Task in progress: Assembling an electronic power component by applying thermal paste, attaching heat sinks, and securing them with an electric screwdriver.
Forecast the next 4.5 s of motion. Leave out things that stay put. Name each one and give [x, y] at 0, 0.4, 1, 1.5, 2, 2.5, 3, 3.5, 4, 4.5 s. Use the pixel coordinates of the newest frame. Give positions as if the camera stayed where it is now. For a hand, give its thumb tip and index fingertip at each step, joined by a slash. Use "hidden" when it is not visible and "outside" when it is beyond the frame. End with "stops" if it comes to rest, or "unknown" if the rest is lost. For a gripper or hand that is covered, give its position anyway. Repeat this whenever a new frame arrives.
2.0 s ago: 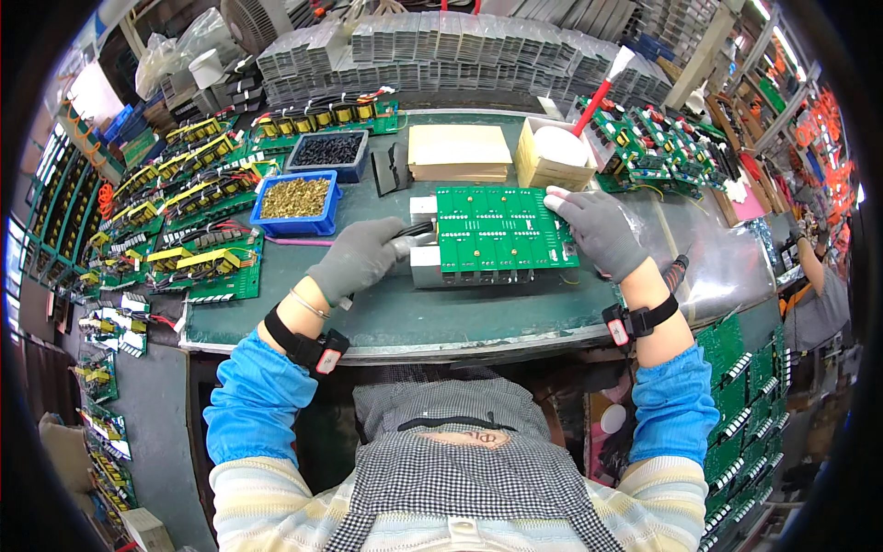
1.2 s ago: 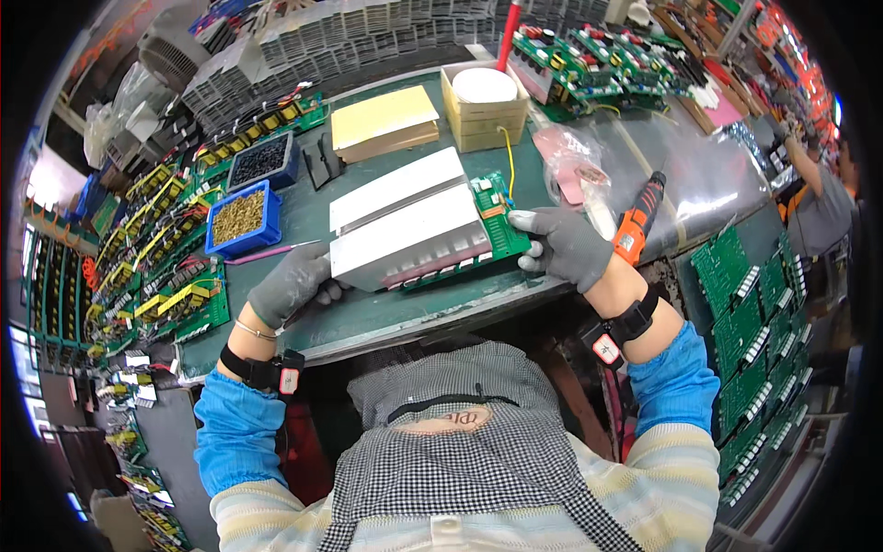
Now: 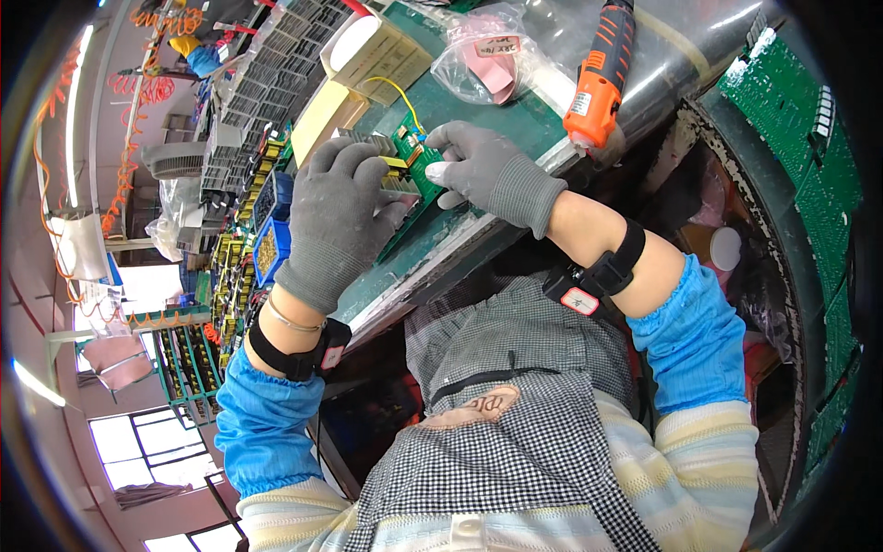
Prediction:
green circuit board with aluminum heat sinks: [390, 177] [390, 175] [390, 177] [389, 175] [377, 194] [375, 193] [376, 193] [379, 193] [383, 189] [385, 199]
left hand: [399, 203]/[383, 170] [402, 199]/[384, 171] [406, 199]/[386, 173] [403, 201]/[382, 160] [343, 282]/[300, 255] [365, 261]/[320, 236] [377, 268]/[310, 235] [383, 258]/[316, 226] [379, 266]/[324, 214] [378, 282]/[344, 218]
right hand: [431, 172]/[431, 149] [429, 174]/[430, 150] [432, 176]/[431, 151] [433, 172]/[434, 152] [460, 157]/[457, 139] [469, 142]/[469, 129] [468, 144]/[467, 130] [468, 146]/[466, 133] [472, 145]/[472, 133] [412, 68]/[411, 37]

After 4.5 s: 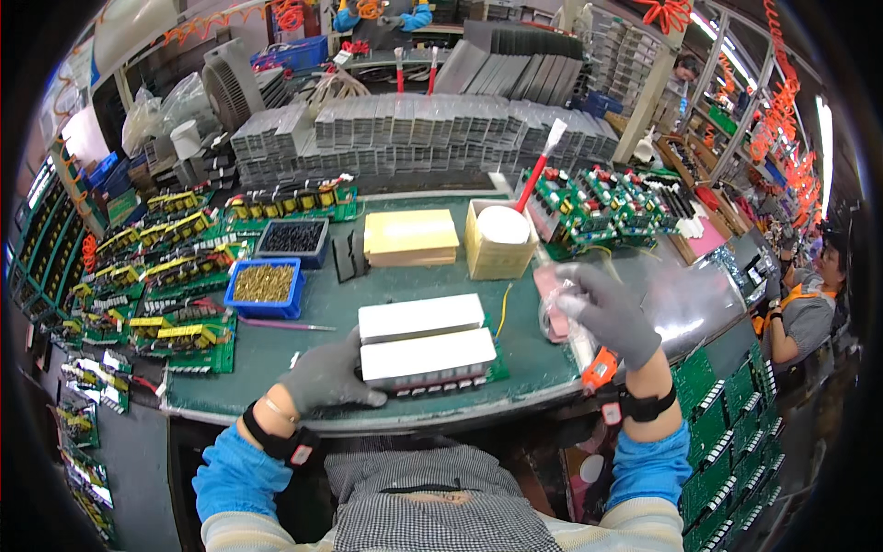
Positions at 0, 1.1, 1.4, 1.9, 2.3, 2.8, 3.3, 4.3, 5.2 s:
green circuit board with aluminum heat sinks: [428, 344] [423, 322] [420, 306] [415, 302] [419, 297] [423, 292] [424, 291] [419, 299] [419, 300]
red-handled paste brush: [538, 168] [636, 217] [564, 210] [541, 249] [569, 253] [491, 213] [458, 206] [537, 195] [452, 193]
left hand: [381, 402]/[369, 326] [374, 357]/[381, 344] [364, 327]/[371, 352] [361, 324]/[375, 348] [367, 316]/[381, 349] [368, 312]/[382, 344] [379, 318]/[386, 347] stops
right hand: [559, 304]/[558, 277] [595, 195]/[590, 181] [513, 219]/[519, 221] [502, 244]/[510, 230] [523, 245]/[525, 223] [408, 252]/[421, 240] [385, 253]/[399, 246] [481, 233]/[493, 226] [380, 248]/[397, 245]

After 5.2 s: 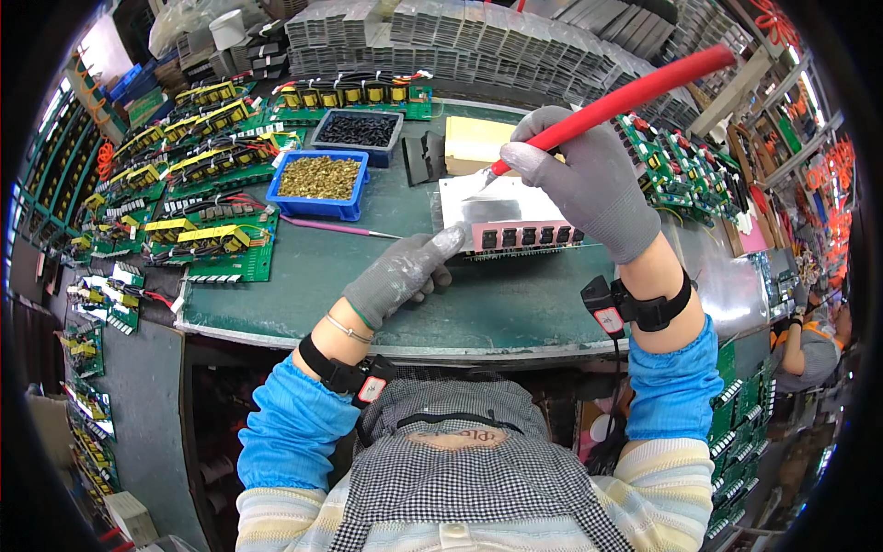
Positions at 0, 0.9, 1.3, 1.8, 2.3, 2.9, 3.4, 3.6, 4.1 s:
green circuit board with aluminum heat sinks: [508, 218] [516, 221] [512, 275] [516, 277] [525, 291] stops
red-handled paste brush: [600, 113] [695, 150] [665, 163] [618, 185] [719, 190] [595, 167] [624, 173] [653, 190] [660, 191]
left hand: [455, 232]/[450, 260] [447, 236]/[447, 258] [446, 340]/[434, 245] [446, 339]/[442, 236] [430, 306]/[442, 225] [426, 309]/[439, 241] [429, 307]/[441, 236] stops
right hand: [509, 149]/[520, 151] [638, 151]/[636, 152] [627, 161]/[626, 158] [606, 175]/[604, 165] [681, 179]/[672, 169] [550, 188]/[548, 203] [583, 205]/[587, 213] [623, 215]/[621, 227] [642, 192]/[626, 199]

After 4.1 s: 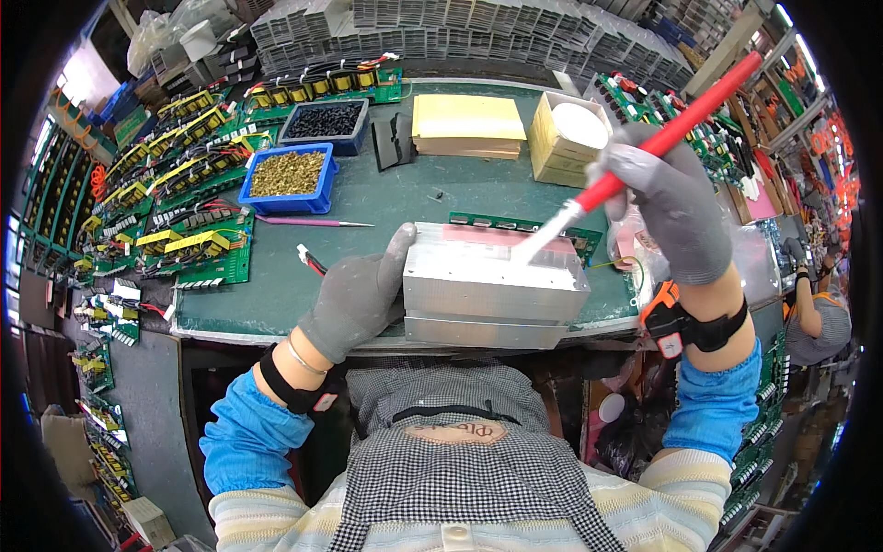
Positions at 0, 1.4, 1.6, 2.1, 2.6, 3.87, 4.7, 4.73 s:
green circuit board with aluminum heat sinks: [495, 280] [492, 279] [478, 269] [461, 252] [473, 244] stops
red-handled paste brush: [646, 152] [698, 153] [772, 134] [682, 105] [636, 123] stops
left hand: [403, 296]/[403, 220] [399, 292]/[397, 215] [401, 301]/[386, 215] [400, 324]/[386, 225] [409, 314]/[400, 211] [272, 269]/[307, 227] outside outside
right hand: [617, 152]/[601, 163] [659, 158]/[647, 168] [715, 103]/[699, 91] [694, 107]/[683, 90] [639, 201]/[641, 190] [659, 233]/[659, 217] [550, 238]/[541, 225] [545, 244]/[536, 230]

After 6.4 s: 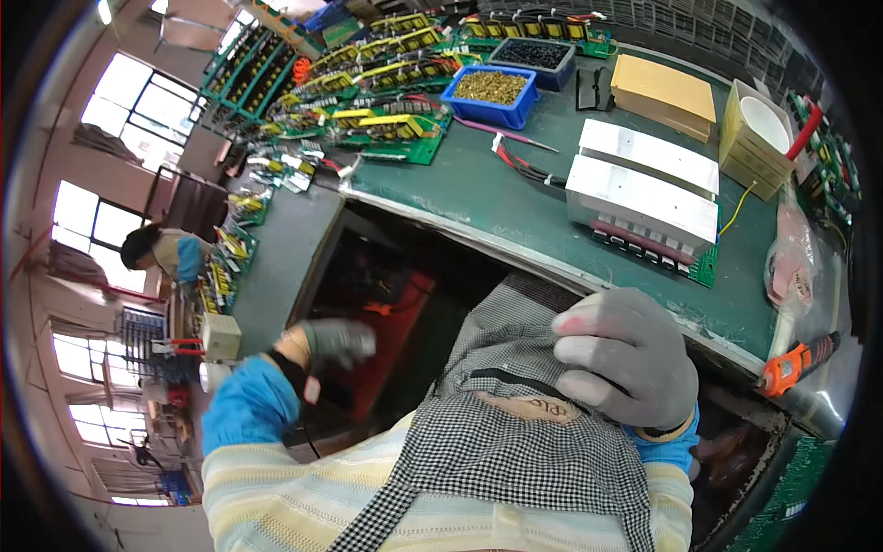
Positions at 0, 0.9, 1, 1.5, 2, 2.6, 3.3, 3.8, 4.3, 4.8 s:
left hand: [365, 363]/[376, 356] [446, 277]/[457, 280] [442, 276]/[452, 281] [449, 289]/[457, 294] [498, 307]/[504, 306] [512, 298]/[521, 284] [563, 149]/[571, 120] [576, 230]/[588, 151] [577, 226]/[589, 151] [580, 223]/[586, 153]
right hand: [568, 384]/[572, 351] [614, 449]/[591, 430] [625, 466]/[596, 458] outside unknown

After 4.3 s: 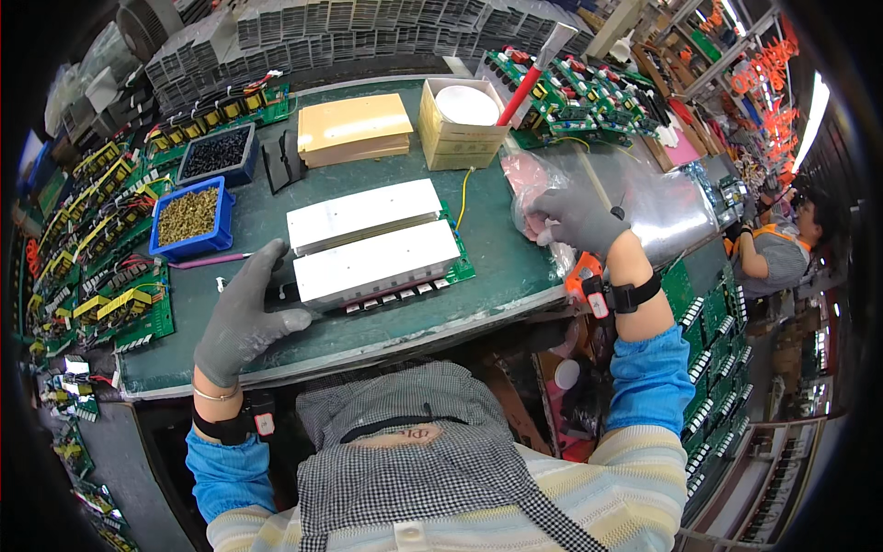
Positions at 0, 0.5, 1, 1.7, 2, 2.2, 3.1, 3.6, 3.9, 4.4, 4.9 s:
pink thermal pad strip: hidden hidden hidden [450, 369] [385, 337] [375, 328] [379, 346] [377, 362] [378, 357] [402, 337] [409, 342]
left hand: [312, 324]/[280, 244] [313, 324]/[278, 248] [310, 319]/[279, 248] [438, 388]/[428, 256] [413, 382]/[399, 279] [394, 348]/[388, 274] [404, 321]/[425, 333] [404, 335]/[423, 349] [407, 339]/[423, 347] [418, 353]/[425, 364] [420, 360]/[426, 359]
right hand: [544, 237]/[534, 218] [544, 237]/[537, 219] [546, 229]/[541, 219] [478, 364]/[428, 331] [398, 341]/[366, 297] [387, 339]/[361, 296] [393, 358]/[397, 269] [405, 369]/[404, 288] [405, 372]/[405, 288] [413, 377]/[412, 304] [426, 385]/[422, 318]

